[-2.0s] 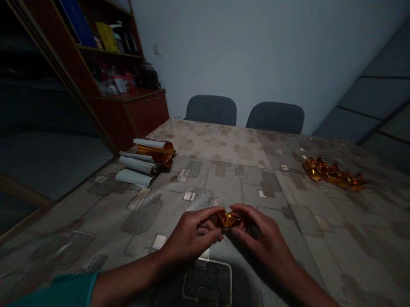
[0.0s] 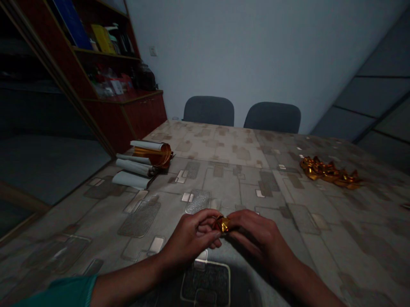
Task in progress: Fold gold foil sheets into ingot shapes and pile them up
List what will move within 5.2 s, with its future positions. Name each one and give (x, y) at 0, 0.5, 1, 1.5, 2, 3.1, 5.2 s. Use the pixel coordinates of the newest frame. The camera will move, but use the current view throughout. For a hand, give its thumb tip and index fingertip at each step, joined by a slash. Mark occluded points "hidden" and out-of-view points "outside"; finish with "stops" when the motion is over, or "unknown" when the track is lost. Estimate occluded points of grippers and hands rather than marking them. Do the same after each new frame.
small folded gold foil ingot: (223, 225) (220, 224) (223, 220) (222, 223) (223, 223) (336, 188) (328, 179)
left hand: (223, 234)/(222, 220) (222, 233)/(223, 221) (220, 230)/(222, 220) (222, 231)/(222, 222) (221, 233)/(222, 218) (210, 220)/(219, 210) (134, 153)/(131, 155)
right hand: (229, 235)/(223, 233) (228, 234)/(217, 228) (230, 233)/(220, 211) (230, 226)/(227, 226) (227, 231)/(222, 222) (322, 185)/(326, 186) (270, 197)/(265, 197)

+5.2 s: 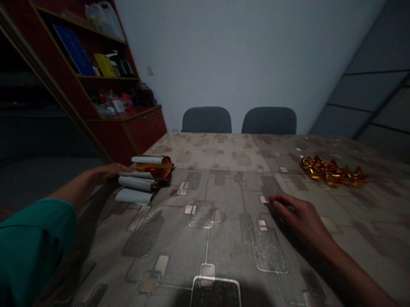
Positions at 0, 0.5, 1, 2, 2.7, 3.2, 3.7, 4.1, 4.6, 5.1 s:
gold foil sheet with white backing: hidden hidden (108, 151) (234, 234) (239, 241) (240, 240) stops
right hand: (275, 202)/(269, 203) (276, 203)/(270, 203) (274, 201)/(268, 199) (258, 235)/(246, 239) (272, 261)/(272, 272) (256, 233)/(261, 240) (259, 234)/(262, 240) (257, 228)/(262, 239) (257, 228)/(263, 236) (258, 228)/(262, 231)

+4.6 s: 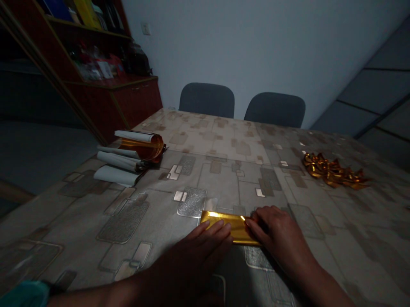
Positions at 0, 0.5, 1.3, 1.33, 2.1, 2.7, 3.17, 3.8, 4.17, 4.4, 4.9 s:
left hand: (218, 299)/(235, 241) (218, 300)/(238, 243) (210, 291)/(236, 242) (209, 291)/(235, 242) (190, 279)/(218, 241) (181, 271)/(207, 238) (180, 271)/(207, 239) (209, 282)/(233, 246) (200, 265)/(220, 244) (212, 247)/(216, 244) (216, 238)/(220, 234)
right hand: (249, 220)/(254, 228) (250, 220)/(253, 223) (246, 283)/(229, 245) (247, 283)/(229, 245) (260, 275)/(239, 248) (263, 276)/(243, 248) (263, 272)/(245, 248) (250, 248)/(244, 255) (256, 256)/(248, 254) (249, 236)/(249, 241) (245, 227)/(243, 228)

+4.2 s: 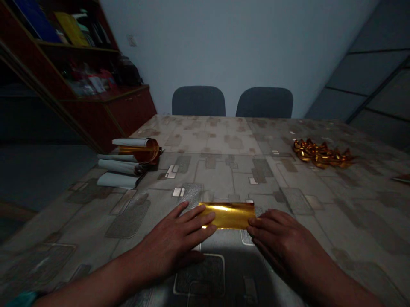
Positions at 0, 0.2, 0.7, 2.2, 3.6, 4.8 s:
left hand: (202, 251)/(218, 230) (211, 233)/(215, 231) (214, 225)/(218, 222) (209, 239)/(223, 227) (208, 210)/(206, 216) (205, 207)/(205, 211)
right hand: (252, 237)/(245, 236) (245, 220)/(246, 225) (242, 214)/(240, 215) (252, 220)/(250, 216) (220, 224)/(224, 227) (222, 206)/(227, 224)

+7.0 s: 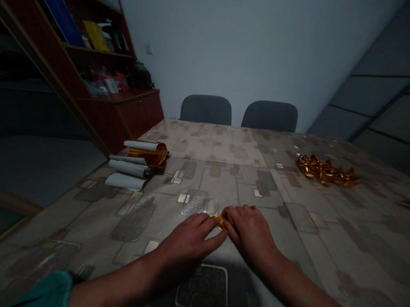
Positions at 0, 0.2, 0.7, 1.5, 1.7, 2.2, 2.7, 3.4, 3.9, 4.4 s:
gold foil sheet with white backing: (223, 222) (226, 224) (226, 223) (234, 224) (234, 224) (226, 222) (229, 219) (226, 217) (231, 220) (233, 223)
left hand: (209, 241)/(229, 234) (211, 243)/(231, 238) (213, 241)/(232, 238) (214, 243)/(235, 238) (215, 243)/(235, 239) (207, 237)/(229, 232) (205, 235)/(218, 222) (204, 239)/(217, 222) (204, 238)/(217, 220) (210, 231)/(221, 223)
right hand: (227, 220)/(226, 219) (231, 219)/(224, 217) (229, 217)/(228, 212) (245, 213)/(244, 207) (242, 213)/(236, 212) (226, 227)/(220, 219) (238, 216)/(231, 211) (233, 218)/(221, 210) (241, 222)/(244, 219) (241, 222)/(240, 216)

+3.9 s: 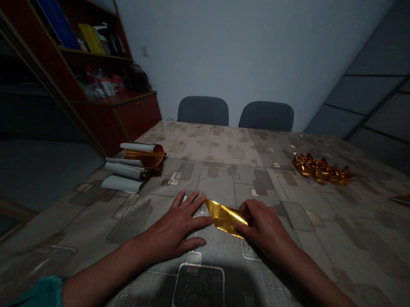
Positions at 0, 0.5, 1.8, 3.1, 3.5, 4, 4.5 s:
gold foil sheet with white backing: (229, 220) (230, 223) (219, 223) (221, 246) (213, 243) (216, 234) (214, 234)
left hand: (201, 239)/(214, 221) (207, 232)/(218, 224) (207, 214)/(217, 202) (216, 226)/(220, 225) (222, 222)/(228, 223) (215, 252)/(219, 236) (210, 248)/(208, 257)
right hand: (239, 222)/(241, 219) (238, 222)/(237, 216) (229, 227)/(219, 213) (236, 240)/(222, 244) (221, 249)/(218, 249) (220, 237)/(220, 243) (223, 232)/(222, 243)

